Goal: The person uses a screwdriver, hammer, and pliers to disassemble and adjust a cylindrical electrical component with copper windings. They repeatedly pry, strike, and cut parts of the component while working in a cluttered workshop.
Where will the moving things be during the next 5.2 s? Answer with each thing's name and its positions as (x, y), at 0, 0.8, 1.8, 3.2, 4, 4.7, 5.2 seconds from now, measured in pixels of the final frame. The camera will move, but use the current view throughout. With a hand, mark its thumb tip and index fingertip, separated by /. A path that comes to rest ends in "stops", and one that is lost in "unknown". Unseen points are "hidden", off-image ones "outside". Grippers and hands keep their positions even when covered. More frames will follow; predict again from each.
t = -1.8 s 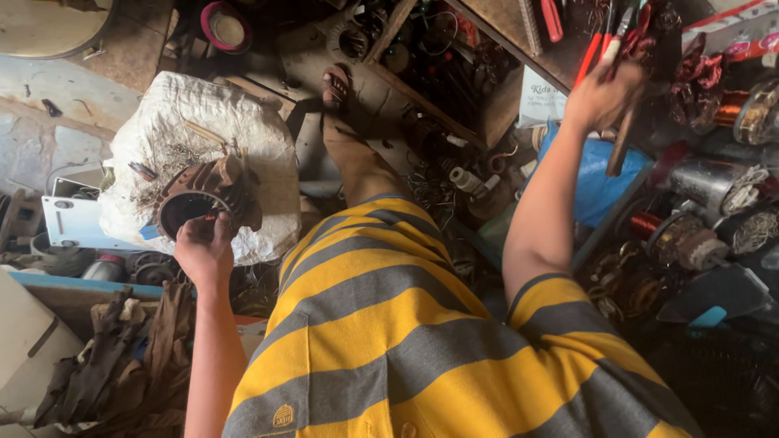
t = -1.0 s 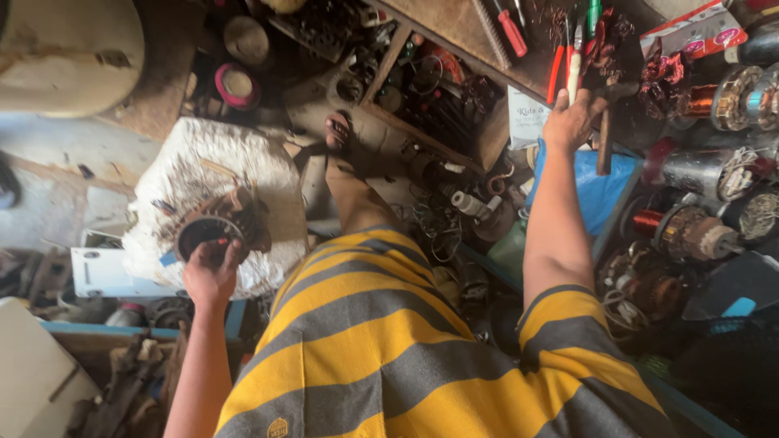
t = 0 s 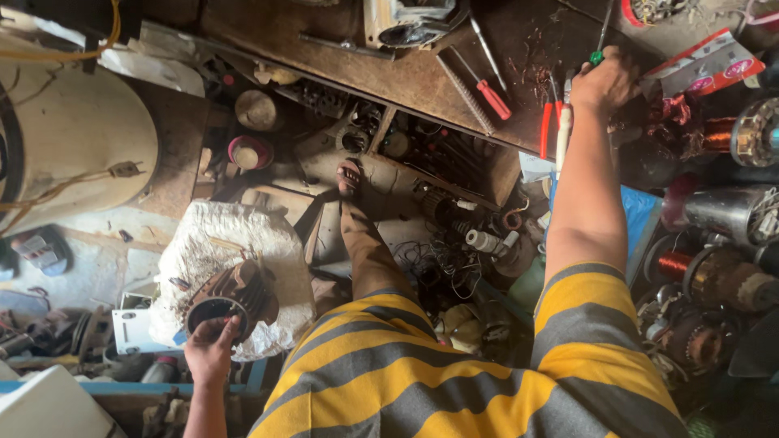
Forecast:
ribbed cylindrical motor housing: (231, 305) (234, 302) (227, 298) hidden hidden hidden (250, 264)
pliers with red and white handles: (564, 127) (564, 127) (603, 138) (277, 298) (291, 273) (293, 253) (286, 286)
green-handled screwdriver: (599, 51) (578, 67) stops
reddish copper winding strand: hidden hidden hidden (235, 303) (235, 303) (246, 283) (214, 325)
right hand: (590, 63)/(605, 49) (585, 84)/(586, 72) (622, 131)/(611, 129) (333, 286)/(319, 288) (343, 272)/(306, 256) (320, 239)/(310, 243) (329, 274)/(321, 277)

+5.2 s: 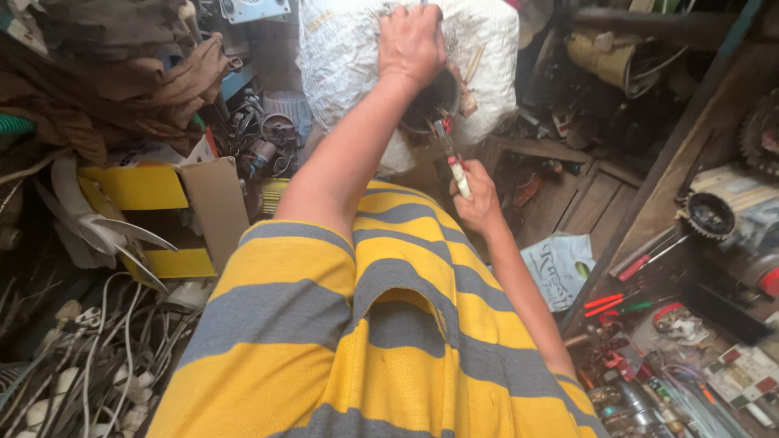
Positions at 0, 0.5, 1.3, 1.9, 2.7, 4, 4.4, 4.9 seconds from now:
pliers with red and white handles: (454, 163) (501, 188) (437, 139) (442, 120) (442, 137) stops
reddish copper winding strand: (443, 124) (483, 119) (387, 50) (390, 67) (419, 109) (426, 148) (441, 149) (418, 136)
right hand: (462, 193)/(457, 186) (503, 209)/(494, 203) (427, 167)/(422, 124) (401, 121)/(419, 98) (427, 105)/(430, 97) (431, 120)/(437, 120) (453, 114)/(442, 119) (406, 141)/(408, 145)

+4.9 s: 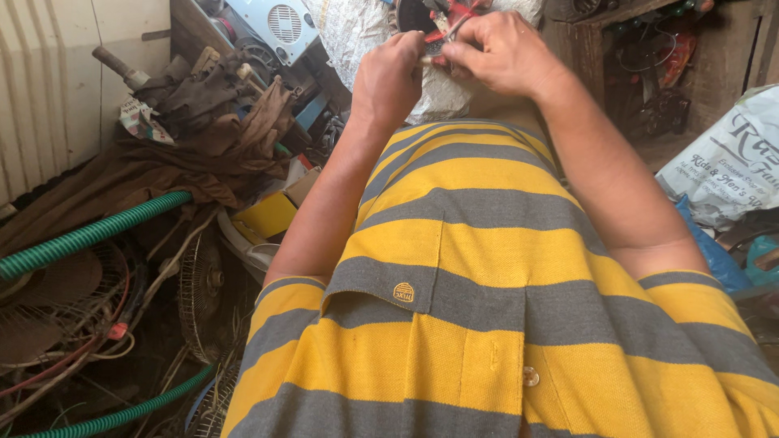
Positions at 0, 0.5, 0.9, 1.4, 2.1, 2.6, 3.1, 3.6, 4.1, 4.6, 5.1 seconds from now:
reddish copper winding strand: (446, 39) (420, 38) (417, 48) (411, 30) (416, 19) (413, 49) (418, 50) (406, 25) (410, 15) (423, 26) (401, 44)
left hand: (412, 52)/(417, 43) (428, 66)/(411, 56) (426, 80)/(416, 53) (412, 40)/(405, 25) (404, 23)/(403, 19) (414, 62)/(413, 48) (416, 61)/(413, 10) (395, 19)/(403, 1) (405, 14)/outside (413, 1)/outside (378, 30)/(380, 18)
right hand: (448, 58)/(456, 63) (469, 12)/outside (420, 37)/(423, 7) (436, 30)/(439, 11) (430, 31)/(440, 18) (442, 59)/(444, 64) (442, 52)/(432, 72) (415, 45)/(411, 14) (425, 52)/(425, 15) (449, 33)/(451, 32) outside

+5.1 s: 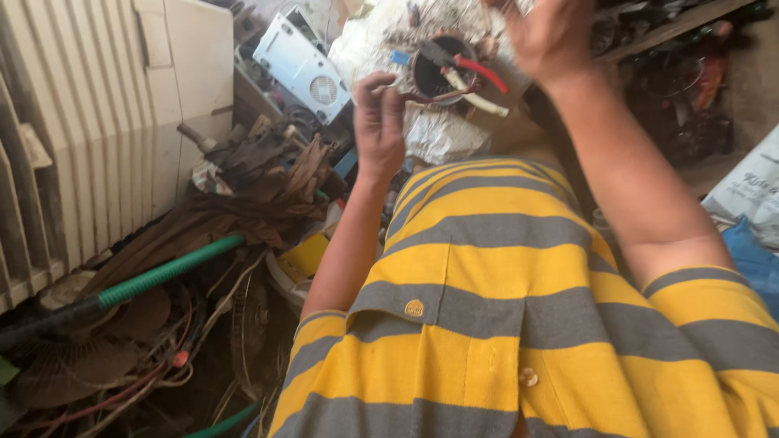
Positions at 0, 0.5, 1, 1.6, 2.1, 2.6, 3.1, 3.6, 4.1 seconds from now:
reddish copper winding strand: (416, 97) (426, 80) (430, 92) (425, 88) (423, 96) (394, 55) (473, 117) (481, 84) (458, 99)
left hand: (396, 88)/(397, 79) (402, 81)/(407, 73) (409, 101)/(414, 98) (402, 89)/(404, 92) (396, 96)/(400, 96) (435, 124)/(371, 45) (461, 123)/(464, 105) (470, 105)/(468, 94) (459, 97)/(461, 90)
right hand: outside/(511, 3) (436, 74)/(453, 71) (441, 86)/(451, 90) (434, 107)/(436, 72) (426, 38)/(444, 22) (428, 67)/(425, 51) (467, 95)/(479, 88) (480, 41)/(485, 54) (460, 104)/(467, 112)

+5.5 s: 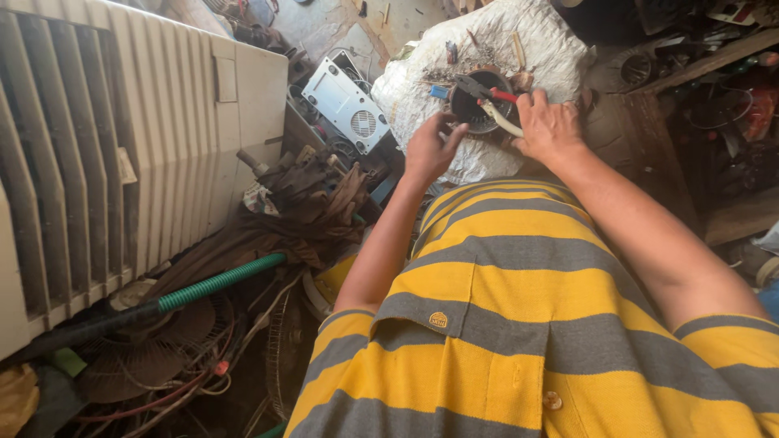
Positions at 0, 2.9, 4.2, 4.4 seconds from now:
pliers with red and white handles: (494, 102) (506, 152) hidden hidden
left hand: (465, 128)/(453, 120) (489, 106)/(486, 114) (387, 76)/(418, 101) (417, 66)/(416, 98)
right hand: (513, 143)/(526, 102) outside unknown

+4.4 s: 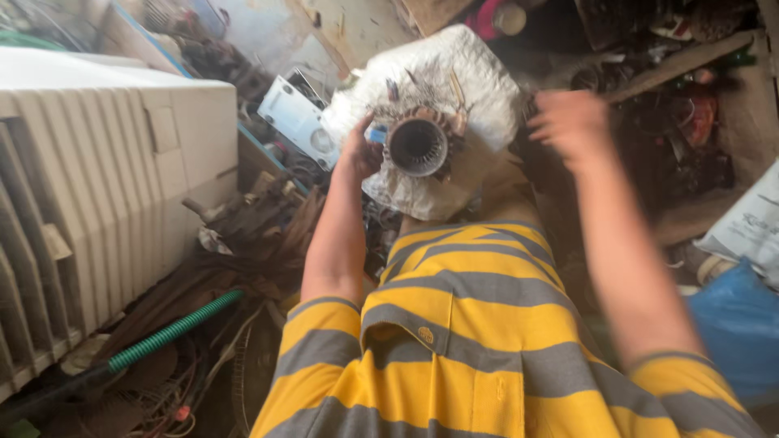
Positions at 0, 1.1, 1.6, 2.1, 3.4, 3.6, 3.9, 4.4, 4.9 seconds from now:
ribbed cylindrical motor housing: (419, 145) (415, 167) (359, 111) (400, 120) (431, 146) (431, 145) (434, 142) (437, 145) (427, 144)
left hand: (374, 104)/(375, 136) (419, 190)/(416, 188) (364, 134)/(361, 140) (442, 154)/(434, 158) (435, 174)/(426, 175) (430, 167)/(424, 167) (437, 168)/(430, 172) (445, 140)/(441, 132) (428, 137)/(421, 135)
right hand: (550, 98)/(544, 102) (452, 147)/(450, 147) (471, 146)/(473, 138) (438, 147)/(442, 134) (454, 175)/(454, 160) (447, 162)/(451, 160) (466, 143)/(472, 144) (463, 103)/(461, 91) (673, 204)/(671, 197)

